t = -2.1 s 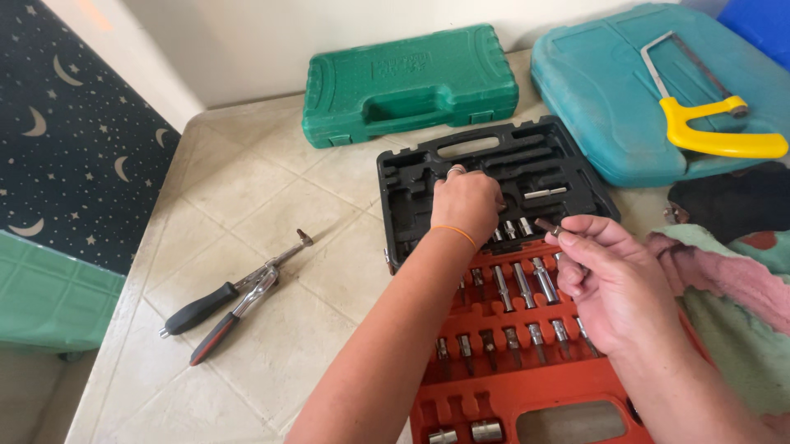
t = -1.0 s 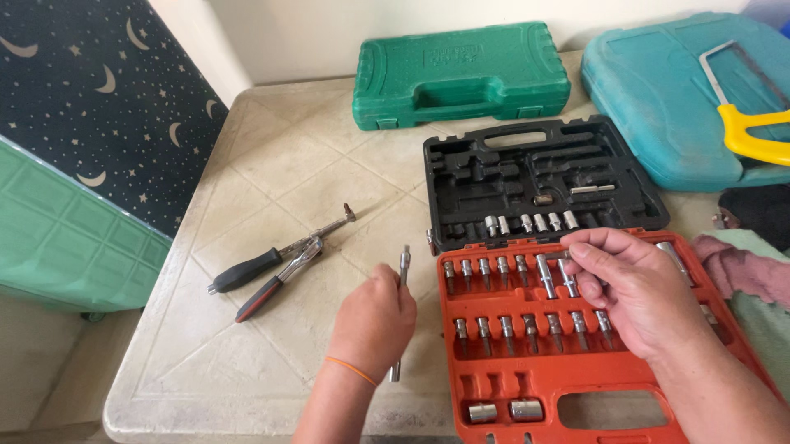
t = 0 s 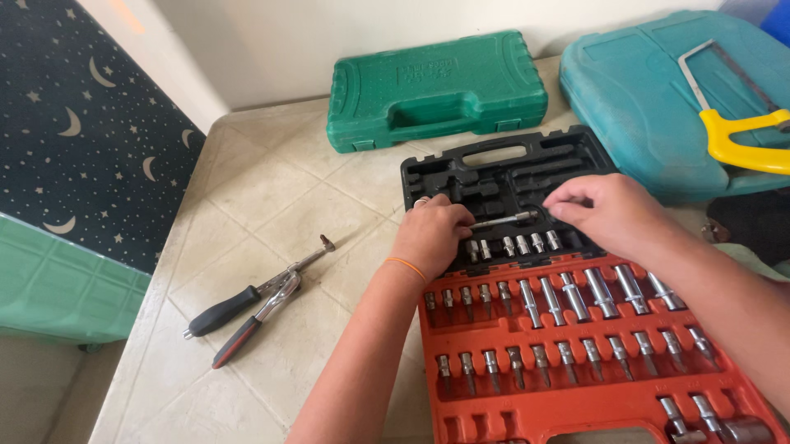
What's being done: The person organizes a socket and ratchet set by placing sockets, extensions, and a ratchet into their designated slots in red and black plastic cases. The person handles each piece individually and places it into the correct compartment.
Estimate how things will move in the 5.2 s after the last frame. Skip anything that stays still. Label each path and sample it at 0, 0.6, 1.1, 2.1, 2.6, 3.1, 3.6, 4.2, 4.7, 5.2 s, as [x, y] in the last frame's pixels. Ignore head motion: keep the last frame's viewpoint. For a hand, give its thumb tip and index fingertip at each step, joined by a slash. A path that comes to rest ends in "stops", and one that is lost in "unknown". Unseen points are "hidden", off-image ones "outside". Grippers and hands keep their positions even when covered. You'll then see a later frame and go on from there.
ratchet with red and black handle: [257, 319] [257, 319] [257, 319] [257, 319] [273, 315] [394, 251] [485, 214] [483, 202] [492, 199] [496, 199]
handful of small bit sockets: hidden hidden hidden [407, 308] [430, 322] [569, 234] [588, 214] stops
left hand: [465, 227]/[467, 222] [452, 219]/[452, 214] [454, 220]/[452, 219] [335, 297]/[325, 275] [263, 325]/[258, 318] [389, 257]/[389, 253] [484, 212]/[479, 210] [482, 210]/[475, 202] [475, 203]/[477, 201] [485, 215]/[495, 192]
right hand: [554, 208]/[550, 202] [524, 233]/[522, 218] [544, 200]/[554, 194] [387, 329]/[405, 311] [399, 339]/[415, 335] [563, 197]/[564, 206] [597, 190]/[593, 197] [594, 191]/[590, 199] [590, 194]/[586, 200] [600, 191]/[596, 200]

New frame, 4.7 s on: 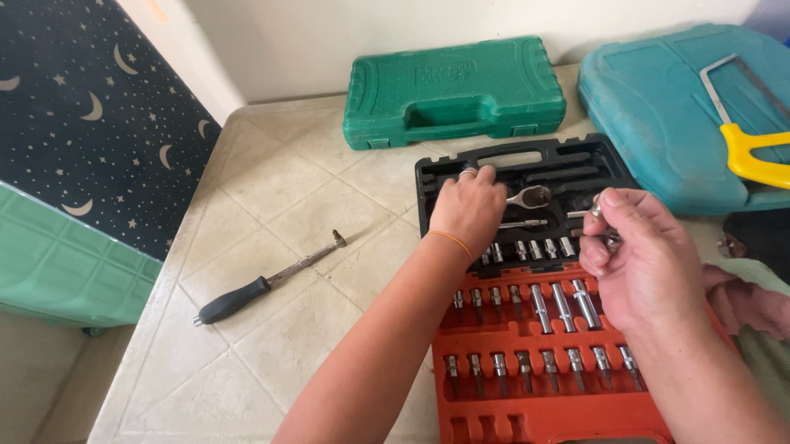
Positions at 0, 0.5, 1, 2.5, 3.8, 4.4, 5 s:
long chrome extension bar: [506, 224] [506, 224] [506, 224] [577, 163] [495, 218] [486, 220] [389, 261]
ratchet with red and black handle: [507, 201] [512, 202] [498, 204] [494, 220] [495, 228] [501, 224] [501, 224]
black-handled socket driver: [265, 284] [265, 284] [265, 284] [265, 284] [265, 284] [265, 284] [287, 291]
handful of small bit sockets: [602, 222] [608, 221] [621, 219] hidden hidden hidden hidden
left hand: [490, 204]/[492, 202] [499, 217]/[511, 195] [473, 210]/[480, 195] [487, 228]/[495, 215] [450, 224]/[459, 197] [303, 274]/[294, 245] [293, 295]/[294, 286]
right hand: [612, 200]/[609, 207] [623, 198]/[618, 207] [640, 190]/[630, 206] [610, 190]/[605, 202] [539, 215]/[542, 213] [518, 230]/[537, 225] [423, 282]/[438, 272]

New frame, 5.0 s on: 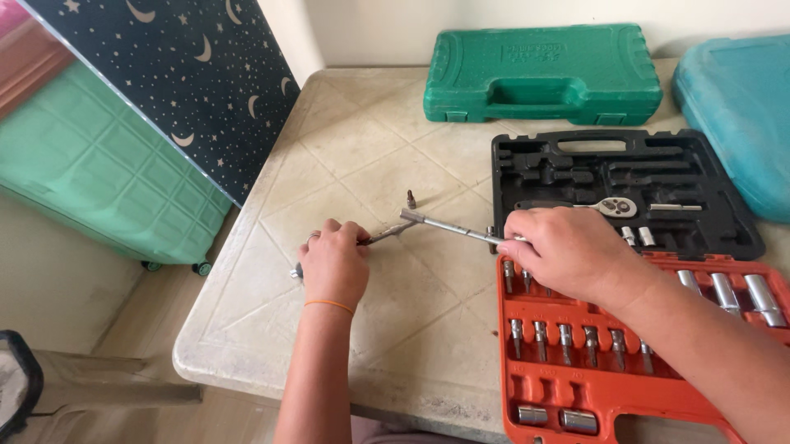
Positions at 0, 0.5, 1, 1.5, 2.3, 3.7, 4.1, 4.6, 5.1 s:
long chrome extension bar: [459, 229] [686, 143] [711, 137] [698, 143] [688, 145] [676, 159] [623, 173] [583, 176] [577, 171]
black-handled socket driver: [360, 243] [524, 191] [604, 184] [591, 182] [588, 197] [581, 190] [570, 191] stops
left hand: [363, 249]/[364, 241] [517, 201]/[519, 190] [597, 190]/[601, 183] [560, 195]/[588, 155] [558, 201]/[560, 183] [554, 194]/[578, 192] [512, 178]/[539, 159] [519, 192]/[547, 169] [530, 190]/[553, 170]
right hand: [501, 249]/[515, 242] [700, 173]/[691, 189] [722, 184]/[709, 190] [715, 187]/[702, 194] [709, 187]/[699, 192] [703, 193]/[696, 201] [661, 199]/[658, 208] [622, 176]/[629, 175] [621, 172]/[634, 169]

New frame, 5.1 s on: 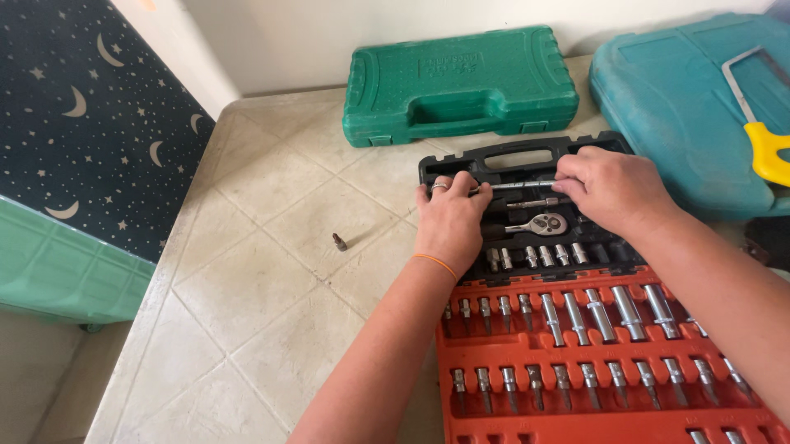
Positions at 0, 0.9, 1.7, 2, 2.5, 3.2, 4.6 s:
long chrome extension bar: [512, 186] [518, 182] [516, 185] [517, 186] [513, 188] [501, 194] [491, 189]
handful of small bit sockets: hidden [598, 157] hidden hidden hidden [554, 173] hidden
left hand: [467, 213]/[488, 189] [475, 209]/[496, 181] [472, 212]/[500, 186] [473, 210]/[499, 188] [475, 207]/[503, 184] [471, 194]/[479, 185] [412, 181]/[412, 162]
right hand: [556, 184]/[568, 179] [569, 182]/[589, 176] [567, 186]/[586, 178] [566, 189]/[584, 177] [530, 187]/[557, 176] [538, 205]/[543, 188] [526, 185]/[525, 182]

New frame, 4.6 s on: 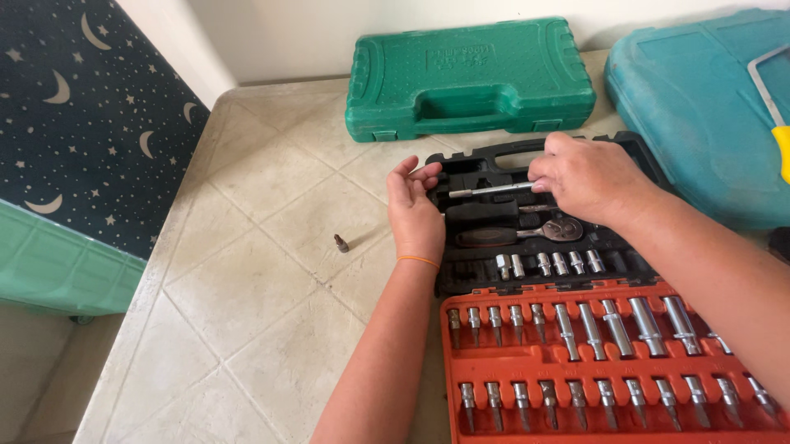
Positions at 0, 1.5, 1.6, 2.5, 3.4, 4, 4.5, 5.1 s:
left hand: [417, 179]/[418, 159] [476, 210]/[481, 189] [475, 210]/[480, 190] [492, 205]/[498, 192] [400, 188]/[416, 170] [420, 197]/[431, 183] [421, 198]/[430, 185] [420, 201]/[429, 193]
right hand: [538, 186]/[537, 183] [549, 177]/[528, 171] [560, 153]/[544, 147] [534, 191]/[532, 186] [574, 182]/[558, 188] [570, 163]/[558, 165] [548, 177]/[549, 171] [558, 187]/[542, 177]

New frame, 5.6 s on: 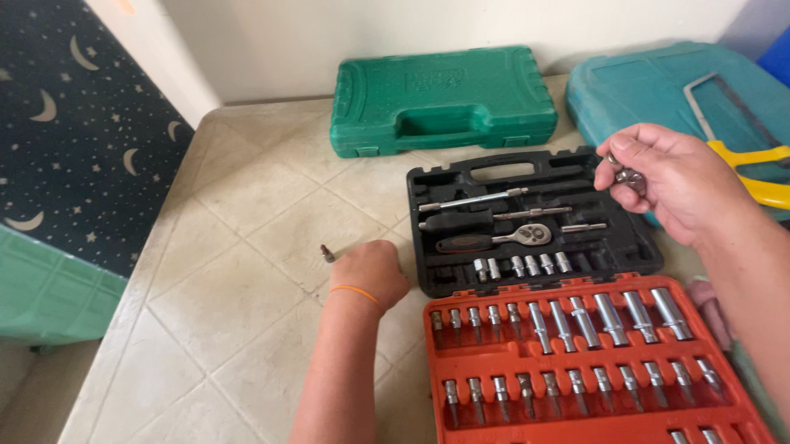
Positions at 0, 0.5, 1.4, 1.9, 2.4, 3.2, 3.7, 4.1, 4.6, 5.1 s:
long chrome extension bar: [473, 200] [473, 200] [478, 198] [548, 190] [546, 191] [558, 190] [562, 188] [561, 190] [553, 180] [549, 175]
small dark bit socket: [447, 265] [495, 240] [419, 205] hidden hidden hidden hidden hidden hidden hidden
left hand: [391, 273]/[390, 270] [497, 246]/[486, 241] [425, 207]/[432, 197] [434, 211]/[446, 200] [435, 219]/[450, 199] [504, 194]/[513, 188] [518, 189]/[511, 188] [522, 195]/[508, 195] [517, 183]/[508, 180] [511, 187]/[512, 186]
right hand: [621, 144]/[606, 155] [562, 225]/[551, 222] [532, 192]/[531, 186] [608, 186]/[606, 181] [585, 187]/[580, 189] [618, 169]/[609, 155] [626, 182]/[618, 185] [619, 185]/[616, 187] [601, 175]/[610, 174] [612, 185]/[588, 174]

